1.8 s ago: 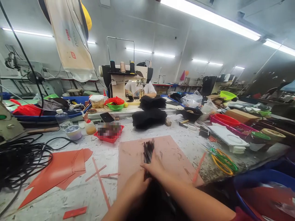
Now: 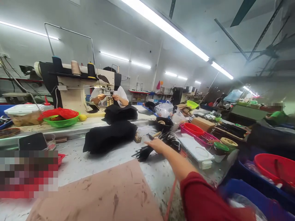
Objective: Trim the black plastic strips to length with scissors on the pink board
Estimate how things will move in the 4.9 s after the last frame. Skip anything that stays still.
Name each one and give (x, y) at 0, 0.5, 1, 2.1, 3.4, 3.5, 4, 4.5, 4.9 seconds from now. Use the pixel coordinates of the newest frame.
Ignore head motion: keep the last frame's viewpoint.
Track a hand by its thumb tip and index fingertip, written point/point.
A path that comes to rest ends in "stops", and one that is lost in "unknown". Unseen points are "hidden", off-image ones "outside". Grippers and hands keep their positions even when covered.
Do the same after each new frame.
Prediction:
bundle of black plastic strips: (157, 146) (159, 148) (161, 152) stops
large scissors with yellow and green handles: (196, 196) (196, 196) (196, 196) (196, 196) (196, 196) (196, 196) outside hidden hidden
orange measuring strip: (171, 199) (171, 199) (171, 199) outside hidden hidden hidden hidden hidden
right hand: (148, 147)/(146, 143) (155, 161)/(148, 152) outside unknown

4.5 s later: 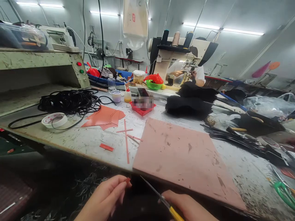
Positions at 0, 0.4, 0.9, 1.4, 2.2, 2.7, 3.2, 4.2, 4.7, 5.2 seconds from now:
large scissors with yellow and green handles: (169, 206) (159, 212) (154, 219) (146, 220) (126, 214) (144, 197) (209, 173) outside outside outside
orange measuring strip: (128, 180) (125, 185) (128, 187) (125, 193) (105, 207) (116, 192) (168, 173) (266, 164) (263, 158) (237, 162)
left hand: (130, 179)/(131, 189) (126, 186)/(130, 190) (129, 189)/(133, 197) (125, 193)/(129, 201) (106, 204)/(110, 211) (117, 188)/(121, 197) (169, 174)/(169, 176) (229, 176)/(229, 181) (221, 171)/(223, 174) (213, 169)/(218, 172)
right hand: outside/(160, 216) outside/(156, 218) outside outside outside (149, 208)/(143, 205) (173, 179)/(174, 154) outside outside outside/(283, 163)

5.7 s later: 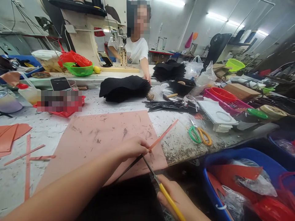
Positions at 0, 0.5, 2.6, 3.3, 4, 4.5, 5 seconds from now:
large scissors with yellow and green handles: (160, 185) (159, 183) (140, 155) hidden (32, 171) (105, 98) (151, 82)
orange measuring strip: (163, 135) (164, 134) (175, 145) outside (46, 175) (93, 148) (118, 134)
long black plastic strip: (129, 168) (129, 168) outside outside outside (22, 202) (43, 201)
left hand: (146, 153)/(151, 154) (147, 154)/(151, 154) outside outside outside/(18, 214) (38, 216)/(72, 194) (67, 195)/(73, 198)
right hand: (155, 193)/(153, 187) (155, 189)/(150, 184) (143, 155)/(135, 154) unknown

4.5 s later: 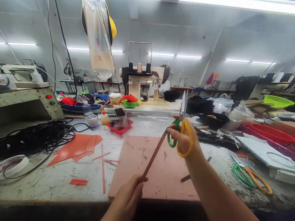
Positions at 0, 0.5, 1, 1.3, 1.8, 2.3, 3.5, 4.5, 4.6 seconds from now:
large scissors with yellow and green handles: (182, 122) (204, 115) (182, 166) (167, 200) (162, 198) (159, 196) (128, 182) (150, 155) (153, 156)
orange measuring strip: (154, 154) (169, 149) (157, 158) (156, 158) (158, 159) (153, 160) (154, 154) (135, 186) (137, 186)
long black plastic strip: (135, 169) (133, 179) (132, 187) (131, 186) (131, 188) (126, 190) outside (133, 165) (136, 166)
short black plastic strip: hidden hidden hidden hidden hidden (160, 159) (142, 162) stops
left hand: (145, 179)/(148, 181) (148, 179)/(146, 185) (145, 174)/(146, 177) (144, 173)/(145, 175) (145, 175)/(146, 179) (140, 176)/(140, 181) outside (132, 171)/(138, 168) (135, 172)/(141, 168)
right hand: (168, 130)/(173, 119) (187, 121)/(193, 113) unknown

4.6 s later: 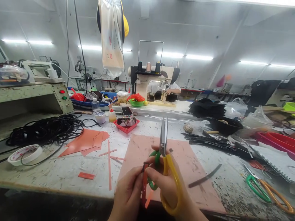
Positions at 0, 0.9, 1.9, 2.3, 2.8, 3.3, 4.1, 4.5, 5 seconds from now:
large scissors with yellow and green handles: (164, 157) (254, 135) (277, 171) (228, 220) (225, 218) (223, 220) (203, 176) (196, 186) (174, 159)
orange measuring strip: (144, 185) (197, 155) (219, 165) (223, 164) (223, 163) (234, 175) (234, 175) (234, 175) (150, 187)
long black plastic strip: (145, 165) hidden (185, 184) (187, 186) (188, 186) (194, 181) (154, 173) (140, 173) (147, 162)
short black plastic strip: hidden hidden hidden hidden hidden (224, 163) (219, 179) stops
left hand: (144, 171)/(150, 168) (191, 173)/(187, 173) (206, 177)/(203, 180) (207, 178)/(204, 181) (208, 177)/(205, 180) (201, 184)/(193, 189) (157, 175)/(154, 184) (144, 176)/(141, 187) (150, 165)/(151, 169)
right hand: (147, 170)/(153, 150) (229, 135)/(236, 127) (263, 170)/(260, 167) outside outside outside (206, 178)/(196, 170) (202, 187)/(191, 180) (157, 173)/(160, 151)

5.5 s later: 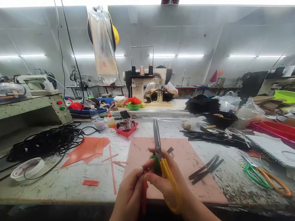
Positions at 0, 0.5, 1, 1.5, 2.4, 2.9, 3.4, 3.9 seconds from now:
large scissors with yellow and green handles: (160, 160) (164, 161) (165, 159) (194, 114) (174, 196) (167, 198) (165, 194) (161, 195)
orange measuring strip: (144, 193) (146, 175) (146, 173) (163, 153) (157, 156) (158, 156) (157, 156) (158, 166)
long black plastic strip: (144, 172) (143, 179) (145, 173) (141, 181) (136, 191) (136, 189) (135, 189) (132, 196)
left hand: (145, 173)/(150, 173) (150, 178)/(154, 176) (148, 179)/(153, 179) (145, 188)/(150, 186) (149, 176)/(148, 179) (149, 175)/(148, 179) (147, 175)/(147, 177) (134, 194)/(133, 209)
right hand: (147, 177)/(149, 153) (148, 175)/(150, 154) (151, 170)/(153, 150) (177, 123)/(183, 112) (172, 202)/(173, 198) (163, 207)/(164, 208) (160, 202)/(164, 210) (157, 205)/(156, 201)

